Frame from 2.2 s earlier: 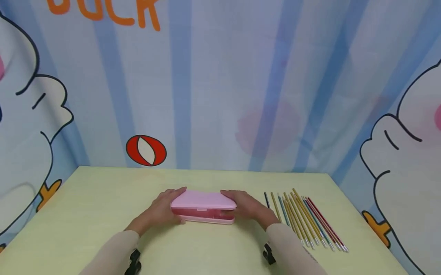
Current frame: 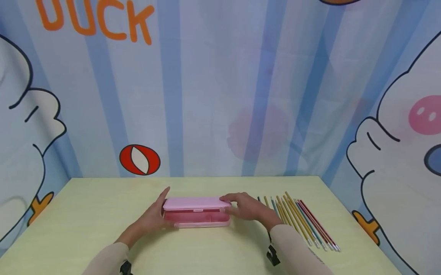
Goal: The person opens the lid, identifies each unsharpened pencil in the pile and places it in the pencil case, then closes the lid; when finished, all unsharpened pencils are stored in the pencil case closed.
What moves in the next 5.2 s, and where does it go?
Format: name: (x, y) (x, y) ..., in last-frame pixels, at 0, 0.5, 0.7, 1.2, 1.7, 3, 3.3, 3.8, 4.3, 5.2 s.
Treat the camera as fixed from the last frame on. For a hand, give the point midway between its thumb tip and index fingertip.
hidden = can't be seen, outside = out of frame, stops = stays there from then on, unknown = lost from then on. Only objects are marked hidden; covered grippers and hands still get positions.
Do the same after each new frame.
pink pencil case: (197, 213) (197, 209) (197, 207) (198, 205) (198, 205) stops
right hand: (220, 199) (221, 182) (222, 178) (226, 180) (223, 175) (221, 178) (220, 177) (221, 177) (226, 176) (278, 182)

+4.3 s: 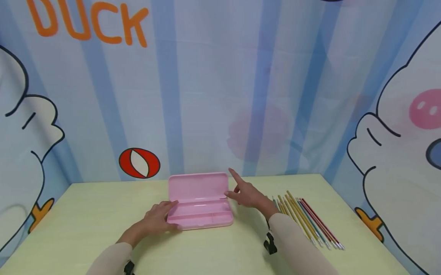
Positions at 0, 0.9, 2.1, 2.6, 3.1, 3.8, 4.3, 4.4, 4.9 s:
right hand: (226, 177) (279, 181) (311, 208) (312, 209) (311, 209) (314, 211) stops

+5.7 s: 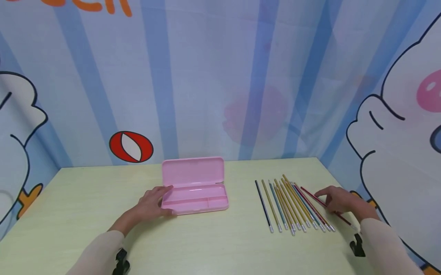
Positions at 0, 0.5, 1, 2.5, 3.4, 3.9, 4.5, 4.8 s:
red pencil: (327, 206) (330, 202) (312, 192) (231, 187) (201, 192) (195, 195) (195, 195) (192, 198)
right hand: (313, 198) (314, 192) (296, 183) (224, 182) (201, 187) (195, 189) stops

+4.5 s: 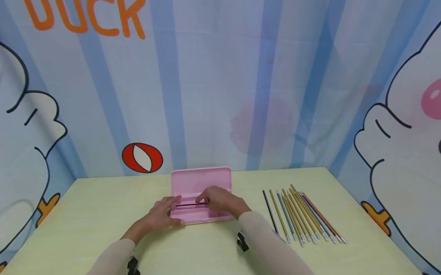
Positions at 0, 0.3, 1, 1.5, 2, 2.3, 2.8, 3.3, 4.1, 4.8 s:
right hand: (203, 198) (204, 198) (232, 189) (265, 186) (290, 190) (299, 194) (308, 199) (309, 201) (311, 202) (315, 204)

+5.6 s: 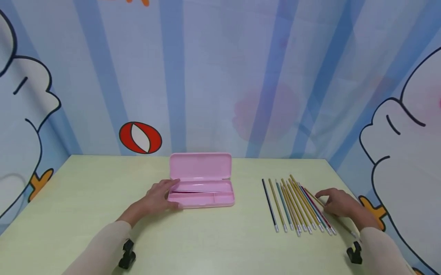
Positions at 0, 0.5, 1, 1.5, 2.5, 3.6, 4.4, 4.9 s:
yellow pencil: (329, 212) (329, 211) (332, 211) (333, 210) (336, 206) (288, 192) (240, 187) (221, 187)
right hand: (312, 198) (311, 198) (312, 198) (313, 197) (315, 192) (272, 181) (229, 179) (214, 180)

